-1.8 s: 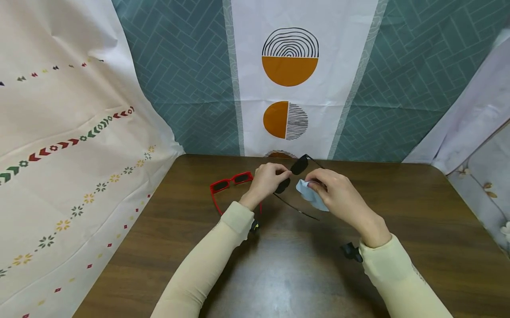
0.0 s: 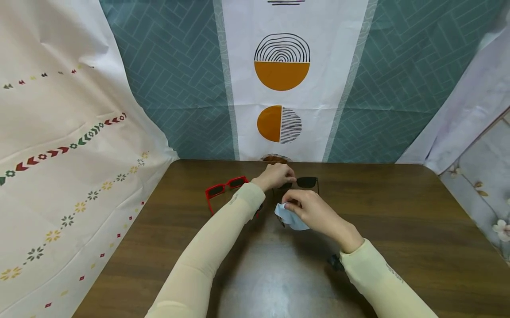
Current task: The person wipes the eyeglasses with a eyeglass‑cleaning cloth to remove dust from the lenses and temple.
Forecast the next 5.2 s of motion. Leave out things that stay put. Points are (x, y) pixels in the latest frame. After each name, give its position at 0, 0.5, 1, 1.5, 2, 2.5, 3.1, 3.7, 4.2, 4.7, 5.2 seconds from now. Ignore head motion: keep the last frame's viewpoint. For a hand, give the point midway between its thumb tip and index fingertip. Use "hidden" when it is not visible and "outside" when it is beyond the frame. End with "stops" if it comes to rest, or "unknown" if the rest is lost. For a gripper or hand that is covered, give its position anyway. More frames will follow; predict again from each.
red sunglasses: (226, 185) (226, 185) (226, 185) (226, 185) (226, 185) (226, 185) (226, 185) (226, 185) (224, 183) (222, 178) (226, 172)
light blue cleaning cloth: (290, 216) (291, 219) (289, 216) (283, 215) (278, 213) (280, 212) (280, 214) (280, 215) (273, 215) (269, 209) (270, 202)
left hand: (294, 181) (297, 182) (288, 173) (270, 169) (236, 165) (214, 175) (203, 187) (202, 189) (202, 183) (200, 179) (202, 169)
right hand: (281, 207) (281, 209) (279, 206) (273, 206) (268, 204) (270, 203) (271, 205) (270, 206) (264, 206) (259, 199) (261, 192)

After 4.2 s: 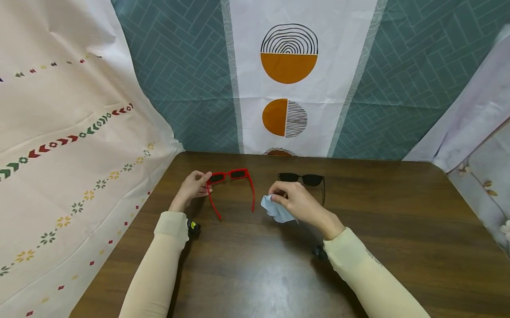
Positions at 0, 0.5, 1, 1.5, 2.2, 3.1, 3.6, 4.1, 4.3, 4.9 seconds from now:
red sunglasses: (227, 176) (226, 171) (229, 164) (234, 171) (239, 177) (261, 179) (267, 178) (272, 178) stops
light blue cleaning cloth: (276, 208) (272, 202) (273, 196) (274, 189) (273, 185) (272, 175) (273, 176) (274, 174) (275, 173) (280, 176)
left hand: (206, 176) (204, 171) (207, 162) (214, 156) (224, 155) (251, 158) (259, 158) (263, 157) stops
right hand: (267, 199) (263, 193) (264, 186) (267, 178) (267, 173) (268, 162) (264, 166) (265, 169) (266, 168) (270, 165)

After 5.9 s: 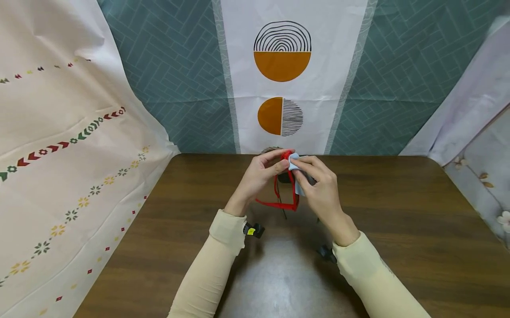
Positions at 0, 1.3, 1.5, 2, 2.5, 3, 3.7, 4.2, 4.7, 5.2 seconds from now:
red sunglasses: (292, 178) (296, 180) (296, 181) (296, 181) (291, 178) (289, 175) (297, 188) (294, 190) (294, 182) (290, 176)
light blue cleaning cloth: (296, 171) (303, 174) (300, 173) (303, 172) (301, 177) (301, 185) (307, 174) (299, 172) (296, 169) (300, 174)
left hand: (289, 157) (291, 156) (292, 158) (292, 159) (286, 155) (284, 152) (293, 160) (293, 163) (285, 155) (280, 149)
right hand: (290, 166) (297, 167) (294, 169) (297, 167) (295, 173) (291, 177) (302, 162) (294, 168) (289, 173) (295, 170)

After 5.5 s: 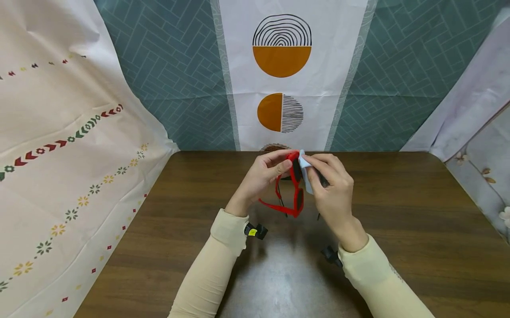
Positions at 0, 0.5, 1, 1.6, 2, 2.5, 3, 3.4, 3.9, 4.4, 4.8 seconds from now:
red sunglasses: (296, 184) (299, 185) (292, 178) (290, 173) (288, 173) (286, 169) (280, 164) (275, 160) (276, 164) (279, 168) (276, 165)
light blue cleaning cloth: (306, 170) (303, 164) (299, 168) (305, 177) (299, 177) (295, 173) (293, 177) (295, 180) (303, 182) (292, 180) (291, 185)
left hand: (292, 157) (294, 159) (285, 153) (278, 146) (277, 146) (269, 141) (261, 137) (255, 134) (259, 137) stops
right hand: (304, 161) (300, 163) (295, 167) (298, 168) (292, 172) (291, 177) (289, 182) (293, 186) (298, 174) (287, 183) (289, 189)

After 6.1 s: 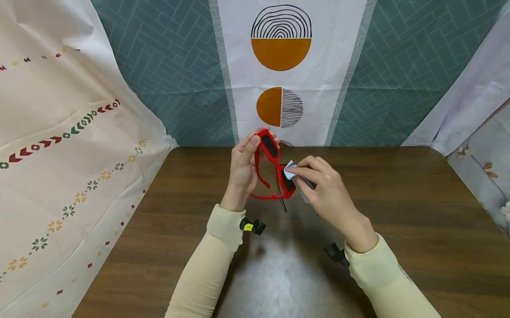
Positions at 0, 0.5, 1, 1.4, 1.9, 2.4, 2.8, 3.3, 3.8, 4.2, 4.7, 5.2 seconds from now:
red sunglasses: (277, 163) (272, 161) (281, 165) (281, 165) (266, 154) (264, 150) (270, 146) (297, 145) (293, 174) (297, 181) (291, 177) (292, 172)
light blue cleaning cloth: (292, 173) (293, 181) (296, 174) (296, 176) (298, 182) (298, 188) (291, 181) (326, 166) (322, 168) (322, 168) (321, 168) (316, 164)
left hand: (262, 133) (255, 130) (265, 134) (266, 134) (246, 127) (238, 126) (241, 128) (269, 141) (288, 173) (296, 184) (290, 183) (290, 179)
right hand: (287, 176) (291, 185) (292, 171) (289, 173) (289, 177) (289, 176) (292, 170) (331, 153) (322, 161) (320, 161) (321, 166) (309, 170)

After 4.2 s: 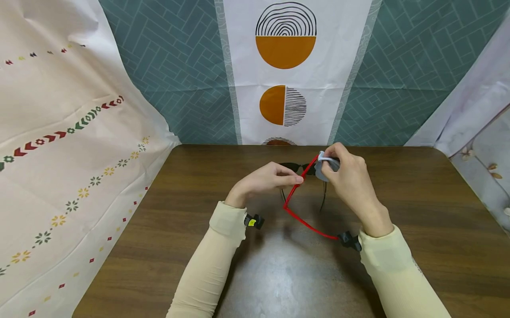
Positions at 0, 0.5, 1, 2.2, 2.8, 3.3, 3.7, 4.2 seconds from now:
red sunglasses: (300, 179) (295, 175) (295, 170) (284, 162) (274, 153) (270, 149) (268, 148) (285, 164)
light blue cleaning cloth: (325, 166) (324, 167) (319, 162) (329, 159) (336, 157) (340, 158) (340, 158) (336, 157)
left hand: (299, 182) (293, 182) (293, 177) (283, 165) (274, 156) (270, 150) (268, 149) (285, 168)
right hand: (324, 159) (324, 164) (313, 168) (327, 155) (335, 149) stops

